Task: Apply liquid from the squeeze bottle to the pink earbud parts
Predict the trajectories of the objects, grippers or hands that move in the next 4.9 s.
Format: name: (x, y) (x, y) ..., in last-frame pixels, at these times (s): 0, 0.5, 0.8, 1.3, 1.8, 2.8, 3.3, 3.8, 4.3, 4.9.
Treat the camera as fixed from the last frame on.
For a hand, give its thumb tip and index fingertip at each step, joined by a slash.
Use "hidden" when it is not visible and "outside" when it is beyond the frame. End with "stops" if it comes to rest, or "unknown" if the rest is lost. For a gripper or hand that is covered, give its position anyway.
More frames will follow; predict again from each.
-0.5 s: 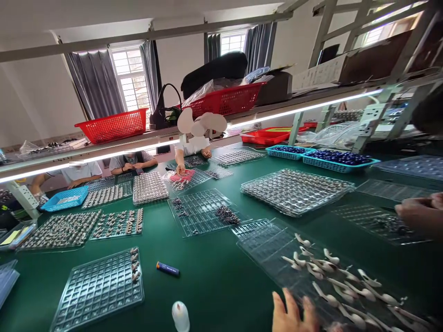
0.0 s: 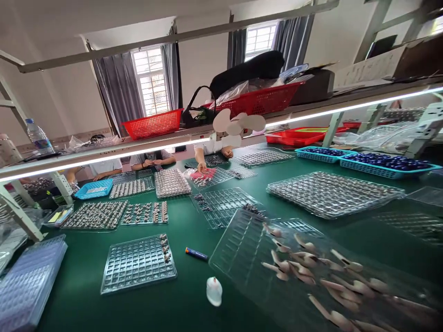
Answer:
clear tray of loose pink earbud parts: hidden outside outside (126, 320) (141, 315) (138, 305) stops
translucent squeeze bottle: (214, 291) (214, 291) (214, 291) (214, 291) (214, 291) (214, 291) (214, 291) (196, 325) outside outside
pink earbud part: hidden hidden hidden hidden hidden (163, 282) outside outside outside outside

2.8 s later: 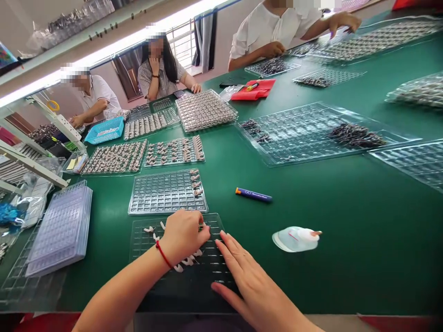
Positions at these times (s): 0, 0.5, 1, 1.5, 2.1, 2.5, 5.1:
translucent squeeze bottle: (296, 239) (296, 239) (270, 278) (239, 326) (248, 331) (249, 329) hidden
pink earbud part: (203, 225) (199, 288) (193, 312) outside outside (197, 320) (191, 310)
left hand: (203, 226)/(202, 226) (200, 294)/(196, 292) (199, 316)/(199, 315) outside outside (200, 326)/(205, 328) (191, 314)/(194, 324)

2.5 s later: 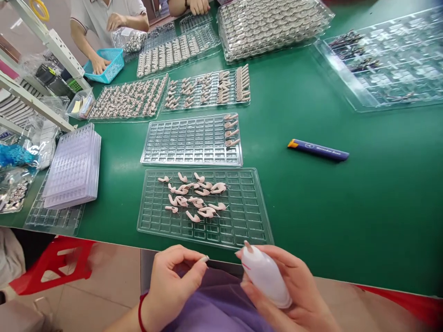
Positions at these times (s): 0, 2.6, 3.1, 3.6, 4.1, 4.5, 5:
translucent squeeze bottle: (265, 276) hidden hidden (255, 305) (231, 297) stops
pink earbud part: (204, 260) (196, 249) (196, 250) (206, 271) (205, 268) stops
left hand: (207, 266)/(211, 267) (197, 254)/(199, 262) (197, 254)/(199, 262) (211, 274)/(215, 280) (212, 265)/(214, 276) stops

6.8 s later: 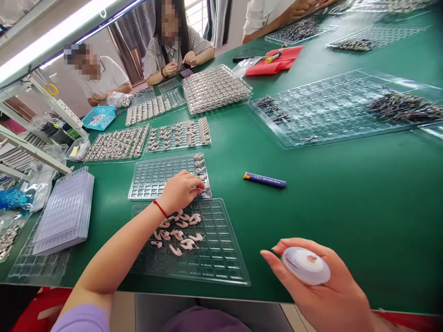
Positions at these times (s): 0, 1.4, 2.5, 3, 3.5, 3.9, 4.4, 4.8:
translucent squeeze bottle: (306, 266) (222, 243) (243, 306) (252, 320) outside outside outside outside
pink earbud part: hidden (200, 236) (186, 297) (187, 294) (209, 320) outside outside outside
left hand: (200, 189)/(203, 192) (207, 245)/(205, 237) (194, 309)/(189, 293) (191, 300)/(193, 299) (210, 327)/(216, 327) outside outside outside
right hand: (266, 253)/(281, 247) (211, 244)/(210, 236) (238, 318)/(238, 288) unknown

